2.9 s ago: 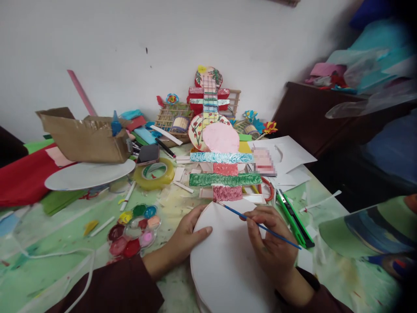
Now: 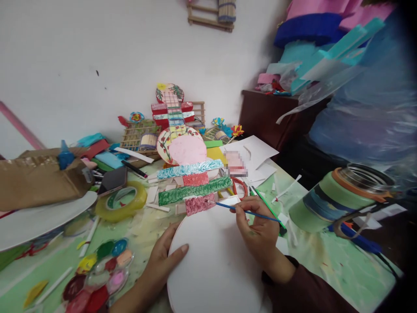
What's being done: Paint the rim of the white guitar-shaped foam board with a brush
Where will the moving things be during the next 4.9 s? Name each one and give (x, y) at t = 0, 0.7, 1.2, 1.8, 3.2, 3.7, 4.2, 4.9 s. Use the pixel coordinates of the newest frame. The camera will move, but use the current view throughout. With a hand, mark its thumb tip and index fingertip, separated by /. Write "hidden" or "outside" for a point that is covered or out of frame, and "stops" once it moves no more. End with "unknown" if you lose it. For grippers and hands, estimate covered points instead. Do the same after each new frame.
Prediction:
blue paintbrush: (248, 212) (248, 209) (242, 215) (234, 219) (233, 219) (244, 215) (250, 213) (251, 214)
right hand: (238, 206)/(240, 214) (240, 204)/(241, 211) (236, 212)/(235, 215) (230, 218)/(227, 219) (229, 215)/(227, 221) (236, 211)/(236, 217) (241, 208)/(242, 214) (244, 209)/(244, 214)

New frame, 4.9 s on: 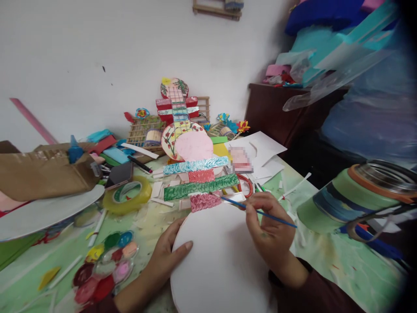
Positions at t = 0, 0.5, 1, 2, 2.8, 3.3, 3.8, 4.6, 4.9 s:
blue paintbrush: (257, 211) (235, 219) (232, 218) (239, 216) (243, 217) (233, 219) (256, 213) (297, 204) (294, 203)
right hand: (249, 207)/(249, 212) (230, 216)/(226, 219) (228, 215)/(225, 219) (234, 211)/(234, 219) (236, 213)/(237, 221) (229, 216)/(228, 222) (247, 207)/(248, 213) (294, 199)/(291, 203) (289, 195)/(283, 199)

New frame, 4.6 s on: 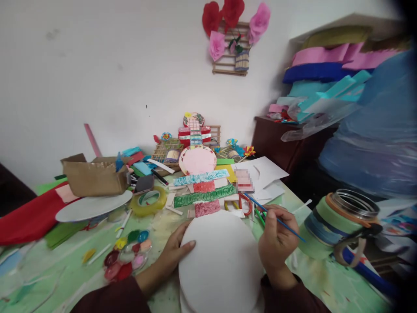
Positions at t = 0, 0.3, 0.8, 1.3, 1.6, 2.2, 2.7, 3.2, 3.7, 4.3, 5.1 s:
blue paintbrush: (274, 217) (273, 216) (279, 219) (282, 218) (281, 219) (256, 229) (255, 232) (254, 229) (259, 232) (262, 248) (219, 267)
white guitar-shaped foam board: (213, 230) (215, 233) (218, 233) (222, 242) (222, 243) (218, 242) (217, 243) (216, 242) (214, 246) stops
yellow paper scrap: (89, 256) (89, 256) (89, 256) (89, 256) (89, 256) (89, 256) (89, 256) (89, 256) (89, 256) (87, 256) (178, 263)
left hand: (196, 240)/(197, 222) (199, 242)/(200, 224) (202, 242)/(199, 223) (206, 249)/(208, 230) (206, 251)/(207, 231) (201, 250)/(198, 230) (200, 247)/(196, 232) (198, 249)/(195, 234) (187, 274)/(188, 259) (92, 248)/(86, 250) (171, 272)/(173, 265)
right hand: (271, 212)/(270, 215) (269, 209)/(266, 213) (275, 211)/(273, 215) (281, 212)/(279, 215) (276, 212)/(276, 216) (259, 226)/(262, 228) (260, 229)/(264, 232) (261, 227)/(263, 231) (270, 235)/(274, 236) (267, 247)/(269, 248) (230, 265)/(231, 265)

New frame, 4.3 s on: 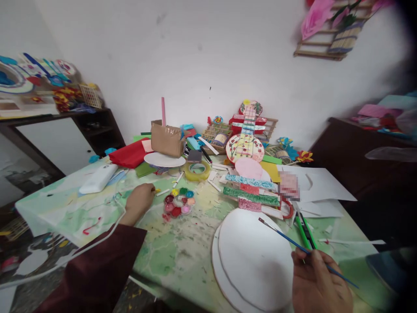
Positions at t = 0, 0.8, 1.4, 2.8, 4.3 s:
blue paintbrush: (306, 251) (259, 243) (263, 249) (264, 271) (261, 253)
yellow paper scrap: (157, 190) (223, 223) (224, 221) (215, 223) (234, 242)
left hand: (161, 187)/(157, 186) (223, 225)/(220, 222) (222, 226)/(222, 223) (220, 226)/(215, 222) (238, 246)/(238, 234)
right hand: (315, 253)/(315, 256) (272, 246)/(269, 247) (269, 245)/(265, 251) (266, 273)/(266, 274) (244, 250)/(252, 260)

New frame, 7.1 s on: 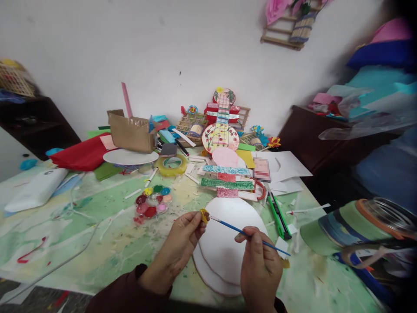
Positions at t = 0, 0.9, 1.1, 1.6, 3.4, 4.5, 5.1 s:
blue paintbrush: (248, 235) (250, 243) (249, 244) (249, 252) (174, 186) (195, 174) (186, 177)
yellow paper scrap: (204, 216) (202, 219) (203, 221) (203, 228) (99, 196) stops
left hand: (207, 214)/(205, 217) (203, 216)/(204, 220) (205, 217)/(205, 222) (212, 225)/(204, 238) unknown
right hand: (254, 235)/(245, 230) (257, 243)/(243, 242) (255, 243)/(242, 245) (250, 249)/(236, 251) (170, 185)/(168, 187) (190, 173)/(189, 173) (187, 177)/(183, 180)

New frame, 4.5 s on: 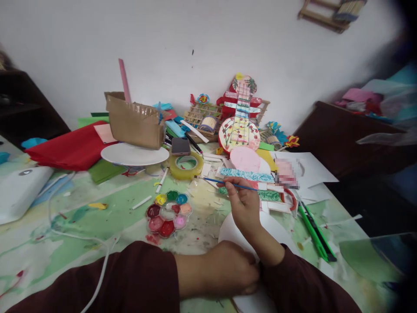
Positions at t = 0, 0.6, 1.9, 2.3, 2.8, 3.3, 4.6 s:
blue paintbrush: (231, 184) (219, 189) (272, 205) (274, 205) (276, 205) (271, 204) (280, 205)
left hand: (255, 281)/(244, 281) (248, 273)/(247, 278) (246, 279)/(242, 284) stops
right hand: (225, 183)/(221, 183) (220, 189)/(215, 192) (268, 201)/(264, 206) (270, 201)/(265, 206) (273, 202)/(267, 206) (267, 202)/(263, 205) (276, 201)/(270, 207)

